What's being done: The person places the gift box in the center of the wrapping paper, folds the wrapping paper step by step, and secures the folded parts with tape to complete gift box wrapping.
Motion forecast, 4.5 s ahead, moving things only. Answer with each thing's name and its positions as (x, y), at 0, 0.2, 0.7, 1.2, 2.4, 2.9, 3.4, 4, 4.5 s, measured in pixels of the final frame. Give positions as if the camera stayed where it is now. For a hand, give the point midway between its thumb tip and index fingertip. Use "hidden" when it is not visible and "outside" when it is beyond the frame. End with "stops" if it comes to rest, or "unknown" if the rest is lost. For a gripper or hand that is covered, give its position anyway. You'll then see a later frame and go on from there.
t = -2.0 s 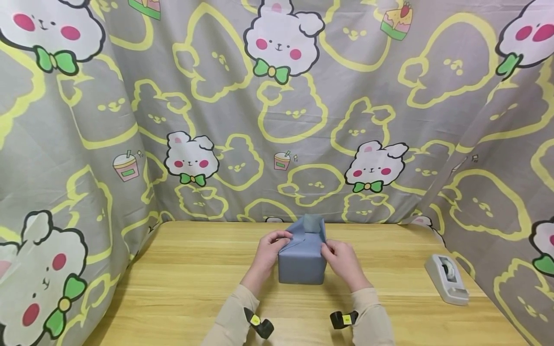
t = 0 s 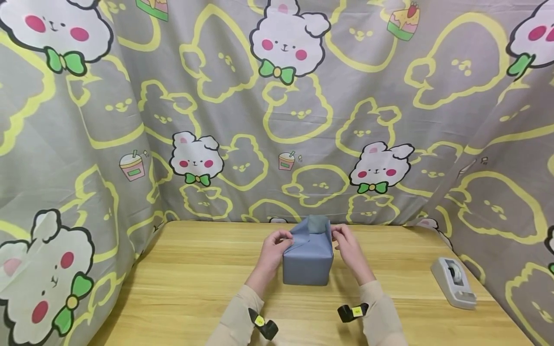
left hand: (294, 241) (292, 241) (292, 238) (297, 239) (305, 238) stops
right hand: (332, 233) (327, 233) (319, 238) (316, 239) (310, 240) (310, 239) (309, 237) stops

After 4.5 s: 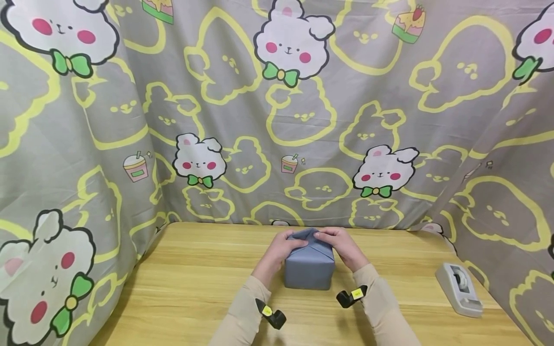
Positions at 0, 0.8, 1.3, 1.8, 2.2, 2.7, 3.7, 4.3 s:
left hand: (307, 242) (307, 243) (307, 242) (302, 234) (306, 231) (308, 227) (311, 226) (303, 241)

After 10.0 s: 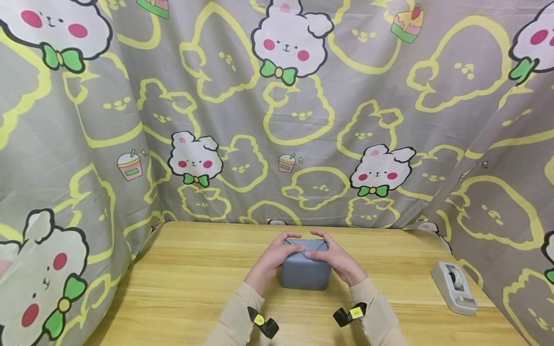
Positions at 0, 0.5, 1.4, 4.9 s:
right hand: (310, 243) (311, 242) (314, 240) (470, 312)

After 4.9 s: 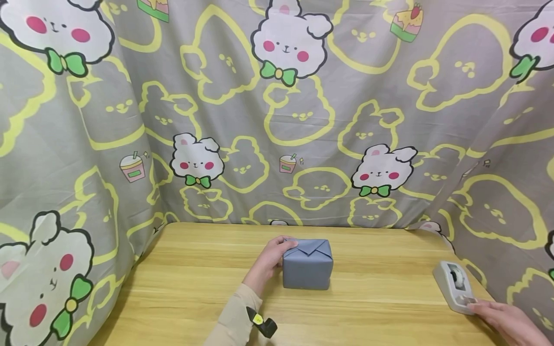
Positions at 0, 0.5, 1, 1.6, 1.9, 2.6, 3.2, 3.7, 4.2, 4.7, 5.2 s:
piece of clear tape: (467, 303) (457, 291) (446, 277) (330, 256) (311, 254) stops

